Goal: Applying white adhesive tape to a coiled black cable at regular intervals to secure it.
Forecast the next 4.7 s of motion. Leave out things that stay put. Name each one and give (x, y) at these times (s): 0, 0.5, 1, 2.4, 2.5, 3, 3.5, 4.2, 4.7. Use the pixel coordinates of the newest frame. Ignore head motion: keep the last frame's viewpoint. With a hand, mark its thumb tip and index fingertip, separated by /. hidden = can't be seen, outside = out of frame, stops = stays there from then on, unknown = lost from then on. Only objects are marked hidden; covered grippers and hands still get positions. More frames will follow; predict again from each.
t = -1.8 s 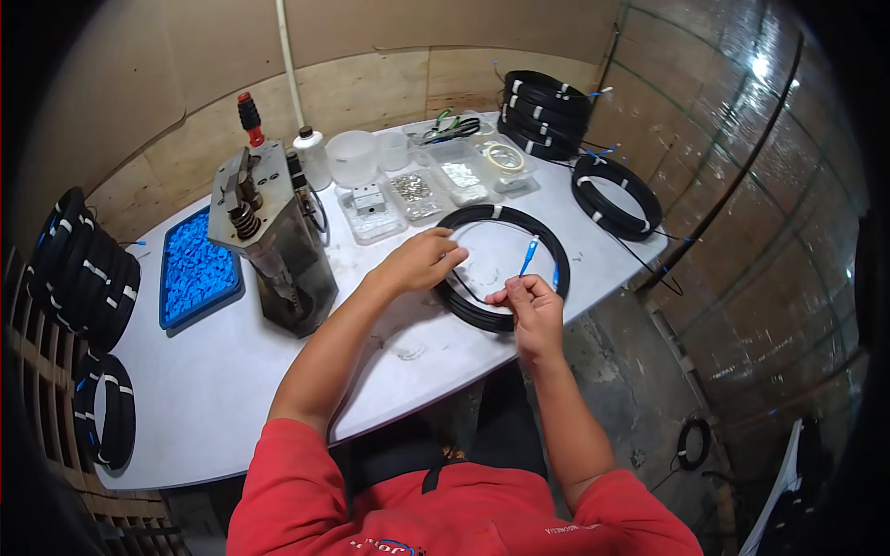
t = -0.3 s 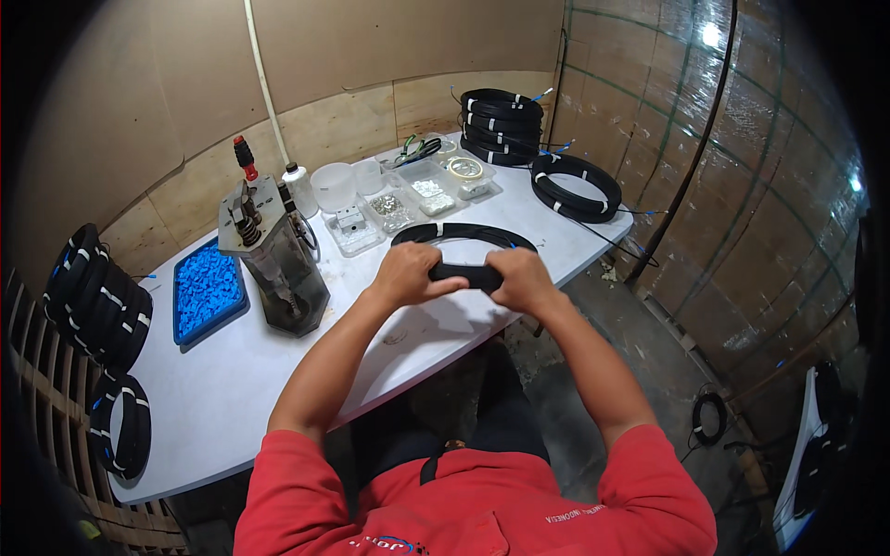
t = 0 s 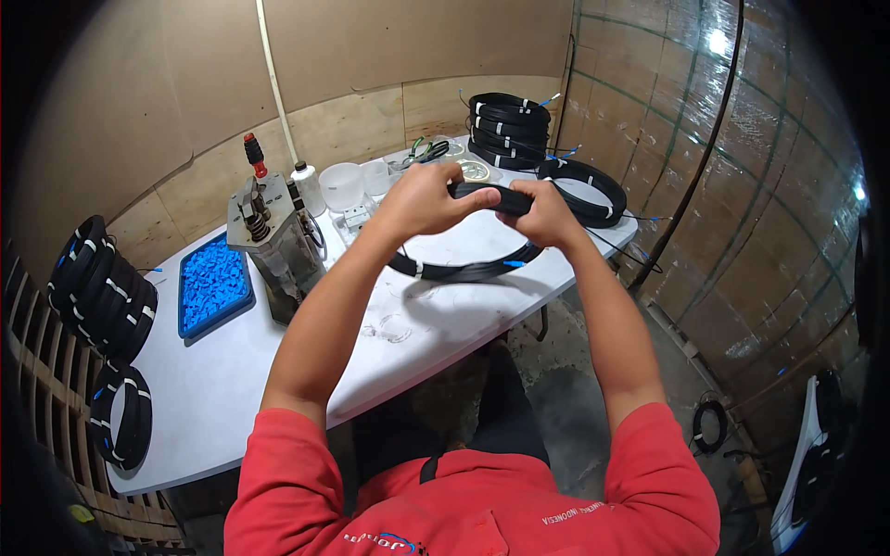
coiled black cable with white tape bands: (463, 234) (456, 230) (456, 228) (436, 232) (436, 231) (440, 232) (430, 231) (444, 232) (461, 228)
left hand: (498, 204)/(453, 198) (423, 192)/(416, 185) (414, 188)/(411, 177) (419, 186)/(406, 183) (418, 187)/(406, 181) (427, 189)/(415, 184) (406, 151)/(396, 187) (431, 197)/(424, 178) (408, 213)/(403, 223)
right hand: (502, 219)/(503, 206) (494, 202)/(496, 177) (478, 188)/(478, 168) (462, 190)/(464, 176) (458, 184)/(458, 167) (462, 194)/(458, 178) (505, 136)/(465, 154) (453, 181)/(446, 168) (493, 185)/(493, 173)

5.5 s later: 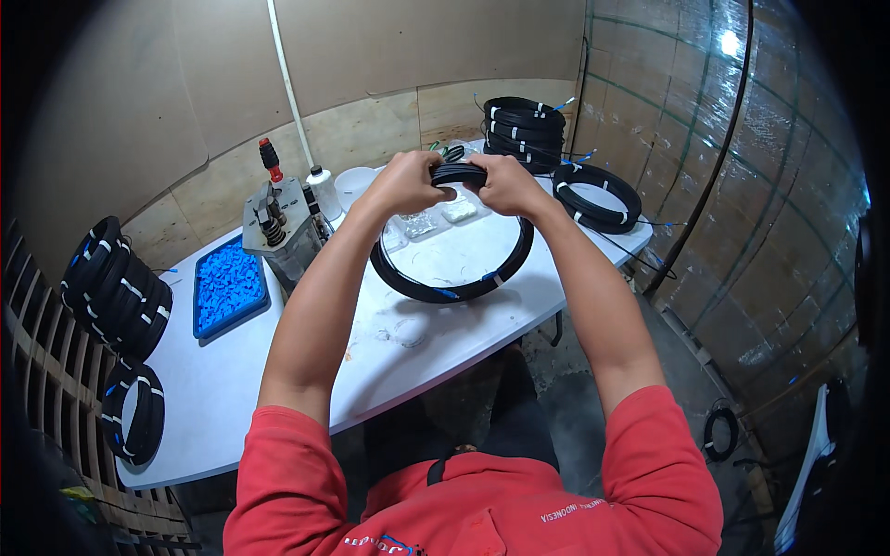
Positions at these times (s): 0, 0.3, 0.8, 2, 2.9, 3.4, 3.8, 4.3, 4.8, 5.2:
coiled black cable with white tape bands: (452, 234) (456, 234) (454, 234) (457, 230) (468, 231) stops
left hand: (450, 193)/(438, 180) (404, 214)/(407, 195) (424, 194)/(412, 194) (412, 207)/(400, 218) (438, 204)/(422, 210) (425, 205)/(419, 213) (430, 205)/(422, 213) (433, 201)/(419, 209) (426, 202)/(411, 214) (424, 202)/(411, 215)
right hand: (471, 186)/(467, 174) (485, 188)/(482, 181) (486, 167)/(476, 163) (520, 186)/(517, 206) (510, 188)/(512, 180) (515, 182)/(517, 174) (515, 183)/(520, 176) (539, 176)/(522, 176) (528, 232)/(529, 188) (518, 249)/(527, 213)

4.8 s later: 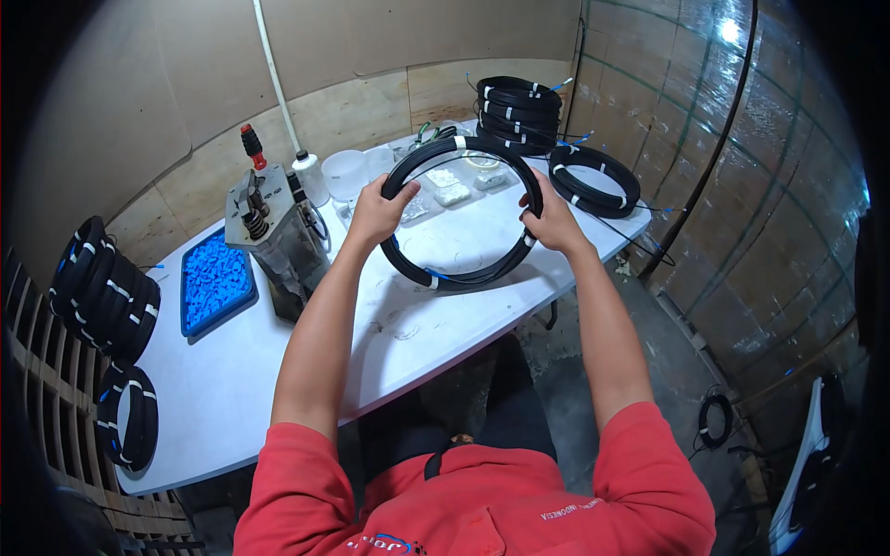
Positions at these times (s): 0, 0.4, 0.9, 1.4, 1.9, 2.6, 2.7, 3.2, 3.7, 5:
coiled black cable with white tape bands: (462, 214) (463, 213) (459, 215) (458, 216) (452, 216) (455, 217) (454, 217) (451, 219) stops
left hand: (419, 185)/(404, 198) (417, 185)/(403, 199) (414, 186)/(402, 201) (409, 191)/(399, 204) (400, 190)/(392, 207) (423, 170)/(405, 156) (428, 168)/(414, 150) (418, 172)/(410, 157) (438, 165)/(419, 159) (405, 176)/(390, 183)
right hand: (526, 216)/(527, 170) (516, 233)/(525, 195) (507, 245)/(531, 204) (513, 206)/(516, 206) (495, 193)/(505, 194) (485, 180)/(497, 179) (490, 176)/(499, 178) (495, 173)/(496, 156) (460, 164)/(460, 149) (494, 210)/(505, 201)

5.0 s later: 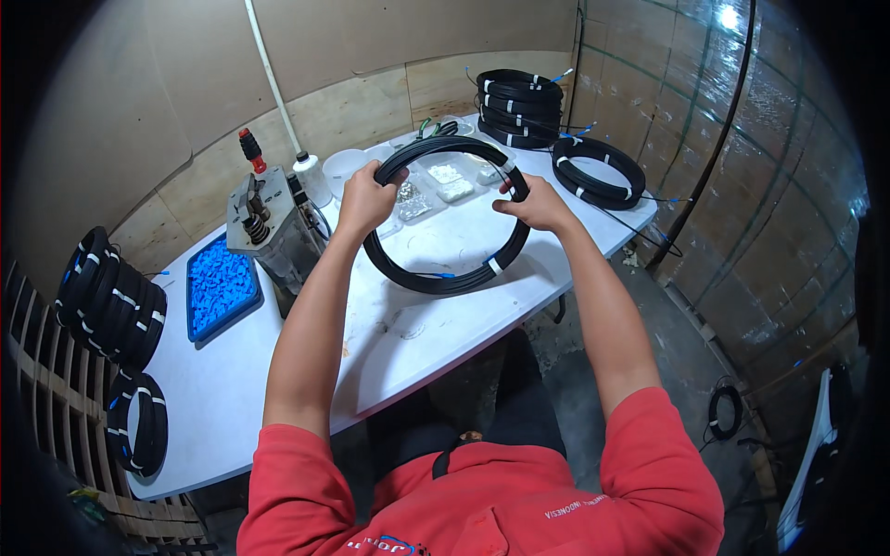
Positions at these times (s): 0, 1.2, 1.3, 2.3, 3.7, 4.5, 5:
left hand: (405, 174)/(390, 181) (415, 167)/(397, 171) (419, 168)/(401, 167) (416, 174)/(396, 181) (435, 166)/(411, 166) (435, 188)/(403, 185) (435, 221)/(404, 206)
right hand: (496, 205)/(507, 195) (474, 173)/(479, 133) (467, 173)/(467, 132) (463, 173)/(464, 165) (474, 171)/(478, 169) (518, 150)/(508, 152) (494, 174)/(491, 170)

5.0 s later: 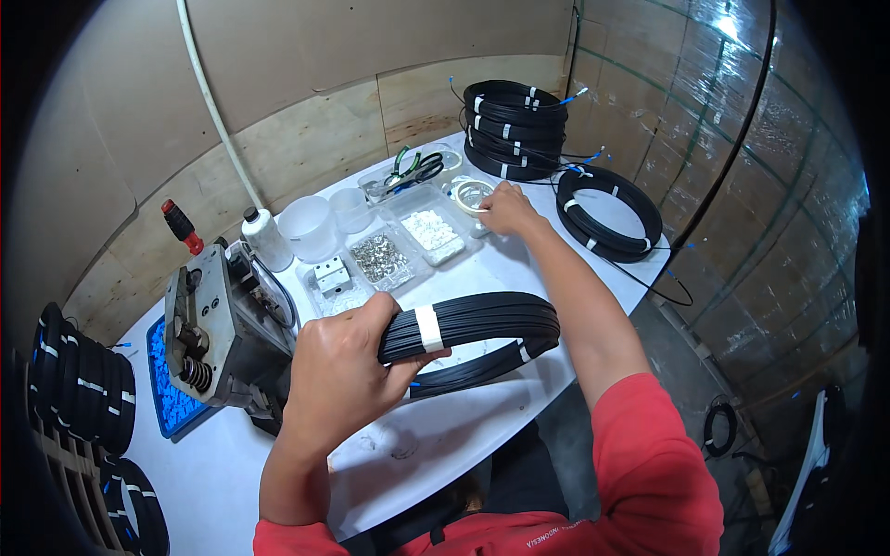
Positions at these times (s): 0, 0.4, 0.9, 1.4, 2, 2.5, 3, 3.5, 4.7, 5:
coiled black cable with white tape bands: (452, 345) (442, 334) (446, 327) (436, 338) (441, 341) (443, 339) (457, 333) (450, 333) (433, 321) (439, 322)
roll of white adhesive tape: (474, 196) (471, 193) (421, 194) (430, 171) (414, 191) (409, 207) (433, 201) (420, 205) (509, 186) (523, 245)
left hand: (429, 352)/(385, 337) (428, 269)/(424, 266) (437, 239)/(437, 223) (415, 238)/(402, 208) (417, 238)/(425, 220) (429, 244)/(428, 228) (447, 238)/(442, 226) (436, 237)/(432, 223) (435, 258)/(401, 248) (433, 258)/(402, 244)
right hand: (489, 218)/(485, 211) (477, 167)/(473, 184) (442, 161)/(415, 173) (421, 222)/(422, 193) (439, 244)/(428, 222) (429, 232)/(429, 192) (454, 222)/(458, 204) (451, 216)/(457, 187) (501, 165)/(506, 138) (476, 193)/(487, 189)

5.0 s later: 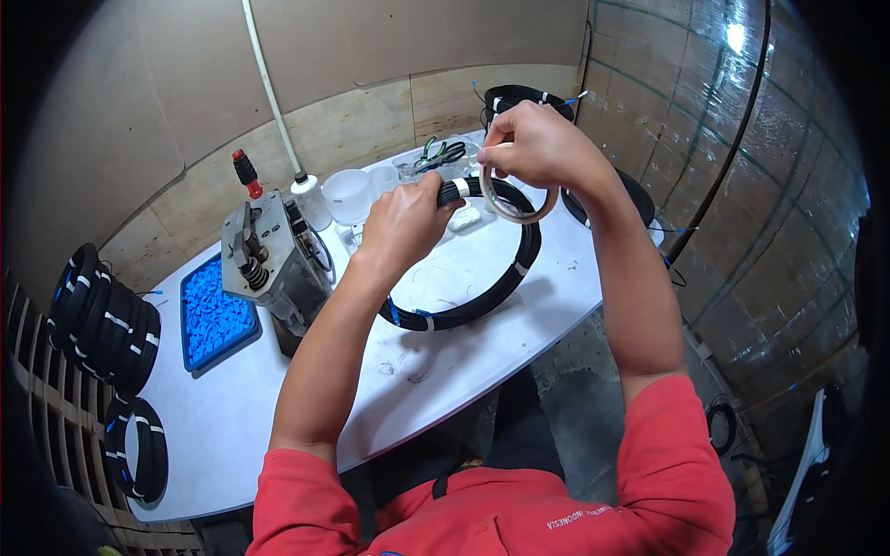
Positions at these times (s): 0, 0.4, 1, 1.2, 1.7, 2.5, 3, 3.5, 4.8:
roll of white adhesive tape: (519, 188) (502, 183) (498, 198) (501, 199) (499, 205) (491, 226) (491, 231) (503, 204) (506, 199)
left hand: (454, 203)/(431, 193) (464, 207)/(448, 162) (466, 204)/(453, 169) (466, 206)/(456, 169) (453, 208)/(445, 179) (454, 209)/(461, 188) (455, 208)/(461, 189) (453, 209)/(447, 188) (470, 209)/(473, 185)
right hand: (487, 151)/(494, 151) (472, 166)/(480, 169) (473, 173)/(493, 167) (476, 174)/(495, 166) (477, 174)/(492, 171) (492, 173)/(495, 168) (490, 195)/(489, 194) (516, 154)/(514, 160) (497, 153)/(499, 156)

